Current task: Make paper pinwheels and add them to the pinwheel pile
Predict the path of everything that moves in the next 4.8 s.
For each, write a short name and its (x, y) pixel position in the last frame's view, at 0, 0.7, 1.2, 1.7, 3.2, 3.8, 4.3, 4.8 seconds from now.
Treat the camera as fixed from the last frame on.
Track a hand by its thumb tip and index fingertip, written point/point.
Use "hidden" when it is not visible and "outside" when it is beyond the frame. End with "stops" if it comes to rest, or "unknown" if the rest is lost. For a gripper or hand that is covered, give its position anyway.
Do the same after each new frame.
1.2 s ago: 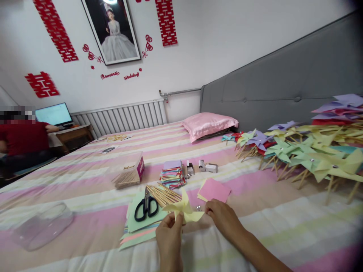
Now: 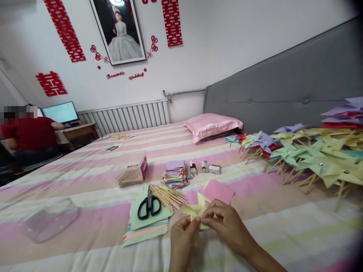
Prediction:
yellow paper pinwheel: (197, 211) (198, 210) (200, 209) (202, 210) (202, 211) (202, 211) (202, 211) (205, 210)
left hand: (200, 215)/(201, 223) (202, 216)/(201, 224) (200, 214)/(201, 222) (201, 215)/(202, 221) (202, 215)/(201, 218) (203, 214)/(200, 218) (203, 216)/(202, 213) (206, 216)/(204, 223)
right hand: (204, 218)/(203, 221) (205, 215)/(204, 222) (206, 214)/(206, 200) (204, 214)/(198, 211) (203, 213)/(196, 210) (204, 213)/(197, 211) (204, 212)/(197, 211) (204, 214)/(200, 213)

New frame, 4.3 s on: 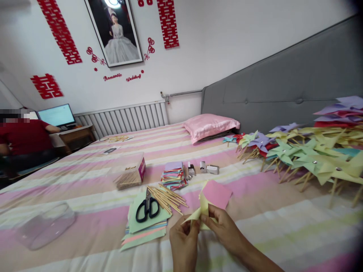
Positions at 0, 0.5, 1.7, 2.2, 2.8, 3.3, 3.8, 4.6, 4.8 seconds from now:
yellow paper pinwheel: (200, 212) (203, 211) (209, 209) (209, 208) (210, 207) (210, 206) (212, 209) (202, 227) (202, 228)
thin wooden stick: hidden hidden hidden hidden (183, 218) (191, 216) (201, 212) (191, 215) (193, 218)
left hand: (201, 217)/(200, 214) (203, 218)/(202, 224) (174, 215)/(179, 207) (182, 214)/(186, 217) (202, 227)/(207, 227) (196, 226)/(201, 231) (203, 216)/(206, 213) (189, 218)/(190, 219) (190, 220)/(191, 223)
right hand: (202, 214)/(195, 212) (202, 215)/(198, 214) (208, 209)/(205, 209) (209, 210)/(205, 208) (210, 207)/(206, 206) (210, 205)/(207, 206) (212, 207)/(207, 208) (210, 220)/(203, 223) (212, 218)/(204, 222)

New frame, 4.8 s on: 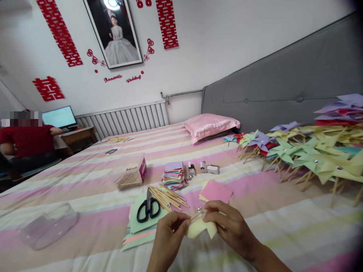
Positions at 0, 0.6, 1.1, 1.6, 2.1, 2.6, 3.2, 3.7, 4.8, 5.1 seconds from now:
yellow paper pinwheel: (202, 227) (202, 228) (202, 228) (202, 229) (202, 230) (203, 230) (205, 212) (198, 190) (208, 195) (203, 191)
silver thumbtack: hidden hidden hidden hidden hidden hidden hidden (198, 190) (208, 195) (203, 191)
thin wooden stick: (193, 218) (195, 219) (195, 220) (195, 220) (196, 221) (194, 222) (192, 223) (196, 211) (204, 217) (201, 212)
left hand: (190, 220)/(191, 223) (191, 220)/(194, 225) (190, 221)/(193, 227) (192, 220)/(194, 229) (193, 222)/(194, 230) (193, 225)/(197, 233) (193, 226)/(199, 229) (200, 219)/(202, 222) (208, 223)/(211, 228) (205, 219)/(207, 222)
right hand: (211, 218)/(203, 221) (211, 219)/(204, 223) (210, 218)/(204, 222) (209, 219)/(203, 222) (210, 219)/(203, 223) (209, 222)/(204, 224) (209, 211)/(209, 204) (217, 195)/(212, 196) (224, 189)/(223, 187) (216, 199)/(217, 200)

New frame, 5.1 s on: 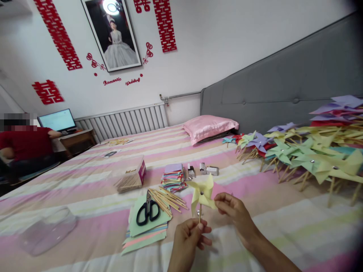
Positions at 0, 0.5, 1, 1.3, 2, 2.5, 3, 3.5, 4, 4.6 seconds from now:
yellow paper pinwheel: (202, 193) (204, 195) (203, 194) (197, 191) (211, 196) (214, 198) (204, 194) (199, 191) (198, 190) (207, 195)
thin wooden stick: (200, 214) (201, 215) (201, 214) (196, 211) (208, 217) (210, 220) (203, 214) (198, 211) (199, 210) (204, 212)
left hand: (204, 221)/(207, 224) (205, 223)/(208, 226) (204, 222)/(207, 225) (201, 219)/(204, 221) (212, 226)/(214, 231) (215, 228)/(217, 232) (207, 222)/(210, 224) (203, 219)/(206, 220) (204, 218)/(208, 217) (205, 220)/(213, 224)
right hand: (215, 201)/(216, 201) (218, 194)/(215, 190) (219, 195)/(218, 199) (214, 199)/(211, 199) (213, 199)/(211, 197) (214, 200)/(211, 196) (212, 201)/(208, 201) (210, 202)/(212, 209) (203, 214)/(201, 215) (204, 210)/(205, 220)

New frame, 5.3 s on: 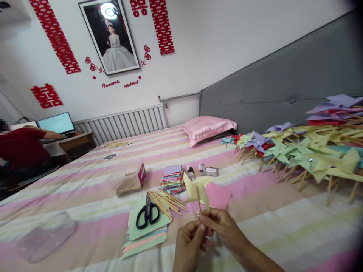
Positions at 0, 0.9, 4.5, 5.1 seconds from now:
yellow paper pinwheel: (197, 189) (199, 193) (289, 162) (289, 162)
thin wooden stick: (200, 207) (201, 211) (283, 176) (283, 176)
left hand: (206, 224)/(212, 227) (208, 224)/(207, 233) (206, 227)/(209, 232) (200, 231)/(204, 235)
right hand: (201, 216)/(202, 224) (201, 219)/(204, 229) (267, 180)/(271, 184) (216, 204)/(215, 193)

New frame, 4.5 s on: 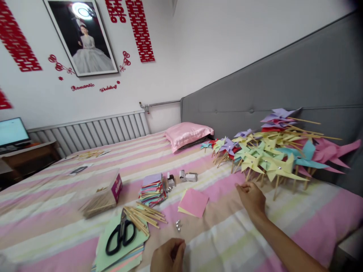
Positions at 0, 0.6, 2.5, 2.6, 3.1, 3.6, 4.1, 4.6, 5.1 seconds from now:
pink paper square: (194, 202) (194, 202) (176, 222) (174, 224) (175, 227) (174, 223) (169, 233) (168, 236) (173, 244)
left hand: (183, 242)/(186, 247) (177, 248)/(182, 251) (163, 229)/(170, 226) (170, 233)/(172, 229) (171, 235)/(173, 243) (153, 227)/(172, 226) (163, 234)/(166, 228) (160, 236)/(160, 239) (165, 240)/(165, 244)
right hand: (237, 184)/(240, 187) (194, 214)/(193, 202) (186, 215)/(184, 217) (184, 219)/(183, 220) (184, 223)/(182, 220) (188, 229)/(180, 231) (183, 240)/(175, 248) (192, 231)/(181, 211) (186, 247)/(181, 248)

